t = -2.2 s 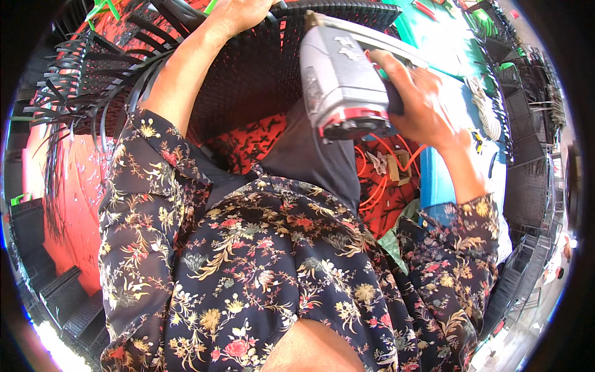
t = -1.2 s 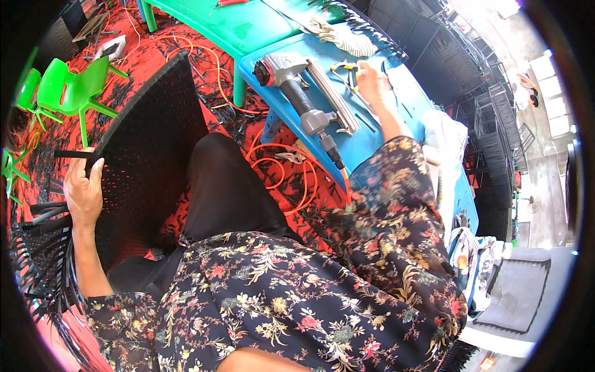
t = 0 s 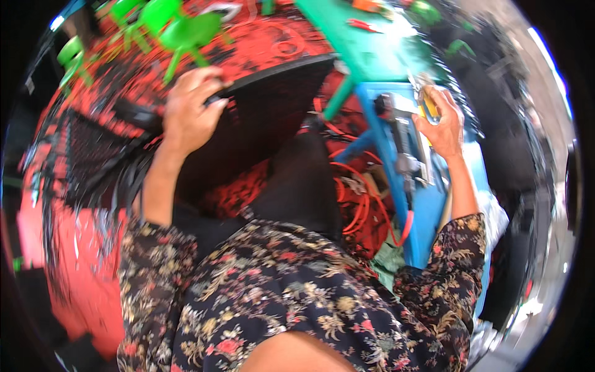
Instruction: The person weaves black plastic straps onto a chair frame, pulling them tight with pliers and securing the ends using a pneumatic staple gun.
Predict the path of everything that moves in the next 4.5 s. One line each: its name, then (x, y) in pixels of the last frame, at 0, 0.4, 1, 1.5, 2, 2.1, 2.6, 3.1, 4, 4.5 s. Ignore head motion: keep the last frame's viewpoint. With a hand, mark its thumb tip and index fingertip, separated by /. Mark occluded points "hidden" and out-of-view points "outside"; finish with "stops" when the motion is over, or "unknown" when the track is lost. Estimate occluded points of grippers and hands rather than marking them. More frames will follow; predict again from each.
yellow-handled cutting pliers: (426, 100) (269, 84) (256, 83) (253, 83) (325, 65) (405, 83) (444, 190) stops
black woven chair frame: (218, 130) (196, 139) (196, 147) (196, 150) (196, 144) (194, 145) (197, 154) (199, 155) (195, 159) (205, 159)
black plastic strap: (216, 96) (230, 80) (242, 105) (225, 115) hidden hidden hidden hidden hidden hidden
black plastic strap: hidden hidden hidden hidden hidden hidden hidden (239, 96) (260, 81) (247, 101)
left hand: (217, 102)/(222, 86) (213, 96)/(223, 84) (210, 94)/(226, 89) (205, 97)/(224, 90) (199, 85)/(210, 69) (199, 80)/(204, 65) (217, 89)/(218, 72) (208, 79)/(200, 56) (295, 174)/(294, 167) (243, 99)/(242, 97)
right hand: (415, 116)/(422, 86) (291, 96)/(285, 69) (284, 85)/(263, 63) (279, 85)/(264, 66) (339, 75)/(343, 53) (397, 92)/(405, 71) (434, 128)/(439, 113) (238, 104)/(231, 86) (253, 97)/(261, 94) (253, 106)/(257, 97)

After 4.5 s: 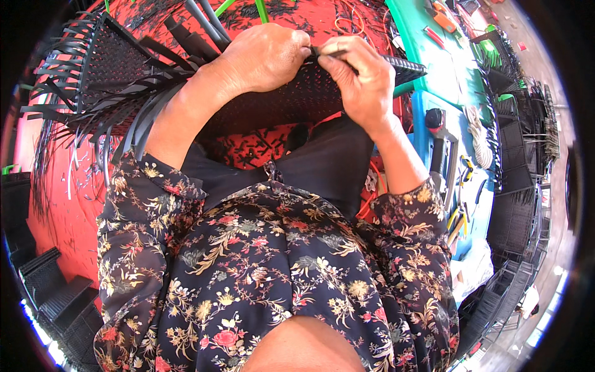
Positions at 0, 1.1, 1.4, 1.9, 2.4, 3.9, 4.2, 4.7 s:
black woven chair frame: (237, 98) (224, 134) (228, 135) (228, 133) (227, 133) (229, 125) stops
black plastic strap: (314, 51) (288, 206) (288, 206) (300, 203) (324, 189) (302, 173) (295, 184) (296, 200)
left hand: (302, 50)/(300, 47) (258, 190)/(271, 153) (255, 193)/(272, 157) (265, 176)/(284, 146) (280, 174)/(287, 147) (281, 159)/(277, 155) (278, 164)/(277, 148) (282, 164)/(278, 142)
right hand: (314, 59)/(322, 53) (337, 176)/(332, 152) (339, 177)/(336, 153) (306, 194)/(301, 185) (308, 182)/(312, 176) (285, 177)/(295, 169) (279, 190)/(293, 183) (278, 201)/(294, 190)

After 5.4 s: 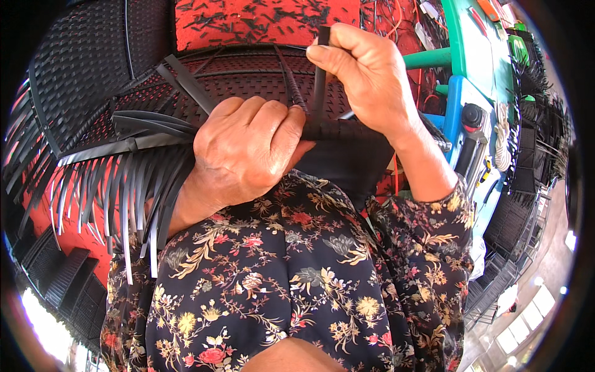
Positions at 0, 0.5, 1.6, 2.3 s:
black plastic strap: (321, 74) (366, 97) (294, 90) (292, 102)
left hand: (294, 147)/(299, 111) (293, 149)/(296, 114) (279, 147)/(299, 117) (276, 150)/(304, 120)
right hand: (302, 52)/(329, 66) (334, 103)/(340, 108) (272, 78)/(300, 85) (278, 93)/(308, 95)

